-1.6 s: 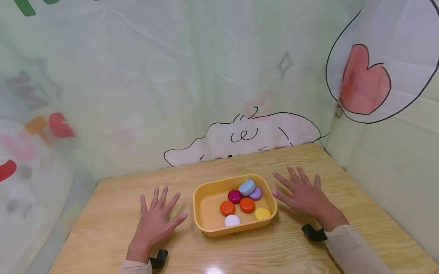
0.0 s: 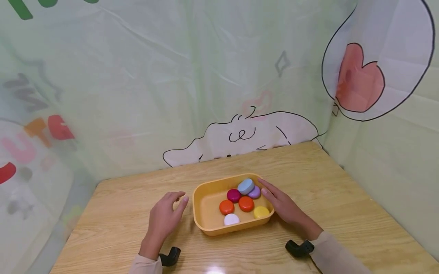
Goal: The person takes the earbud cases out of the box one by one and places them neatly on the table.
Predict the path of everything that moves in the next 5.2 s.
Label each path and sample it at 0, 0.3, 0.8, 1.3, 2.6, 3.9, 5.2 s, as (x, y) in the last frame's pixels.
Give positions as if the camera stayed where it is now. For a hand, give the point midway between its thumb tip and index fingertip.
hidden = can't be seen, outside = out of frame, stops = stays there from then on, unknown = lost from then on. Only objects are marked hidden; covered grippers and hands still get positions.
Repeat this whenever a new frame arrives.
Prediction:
round orange earbud case: (226, 207) (226, 207) (226, 207) (226, 207) (227, 207) (227, 196) (209, 185)
left hand: (197, 195) (201, 191) (217, 188) (233, 195) (238, 205) (240, 197) (221, 185)

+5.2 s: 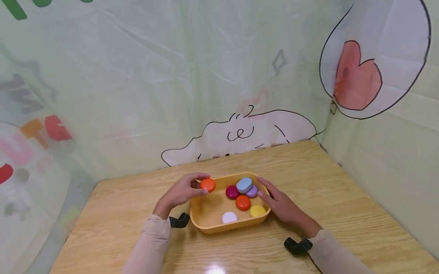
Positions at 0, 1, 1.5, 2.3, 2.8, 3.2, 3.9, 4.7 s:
round orange earbud case: (207, 185) (185, 185) (177, 192) (175, 197) (177, 200) stops
left hand: (220, 184) (198, 184) (189, 191) (187, 196) (188, 197) (189, 198) (180, 192) (195, 181)

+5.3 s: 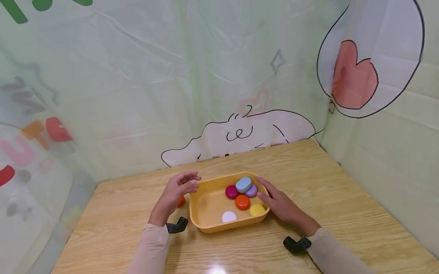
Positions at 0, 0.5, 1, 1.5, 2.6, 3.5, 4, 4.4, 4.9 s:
round white earbud case: (229, 217) (229, 217) (229, 217) (229, 217) (230, 216) (232, 203) (230, 198) (227, 193) (221, 190)
left hand: (208, 177) (224, 182) (236, 195) (241, 209) (240, 215) (244, 201) (241, 196) (239, 191) (232, 188)

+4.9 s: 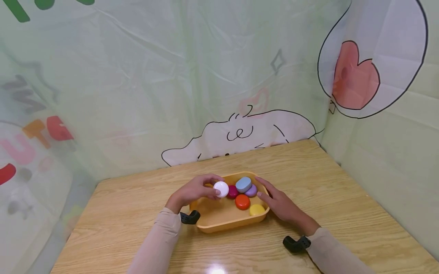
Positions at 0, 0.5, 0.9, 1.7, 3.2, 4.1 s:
round white earbud case: (221, 190) (214, 187) (204, 184) (186, 184) (162, 197) (164, 201)
left hand: (232, 187) (225, 186) (215, 184) (196, 183) (172, 196) (174, 199)

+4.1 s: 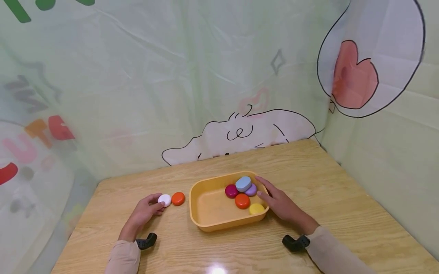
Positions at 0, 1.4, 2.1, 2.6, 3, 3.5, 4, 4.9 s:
left hand: (174, 198) (177, 182) (207, 175) (224, 179) (242, 185) (245, 186) (248, 191) (251, 202)

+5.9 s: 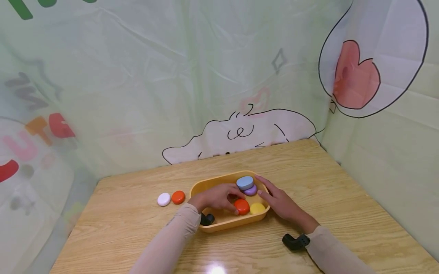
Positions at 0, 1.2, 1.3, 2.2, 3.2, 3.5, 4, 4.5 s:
round orange earbud case: (241, 206) (237, 191) (236, 190) (225, 184) (206, 187) (201, 189) (192, 192) (177, 194)
left hand: (252, 206) (248, 192) (248, 191) (236, 184) (218, 186) (213, 188) (204, 191) (188, 192)

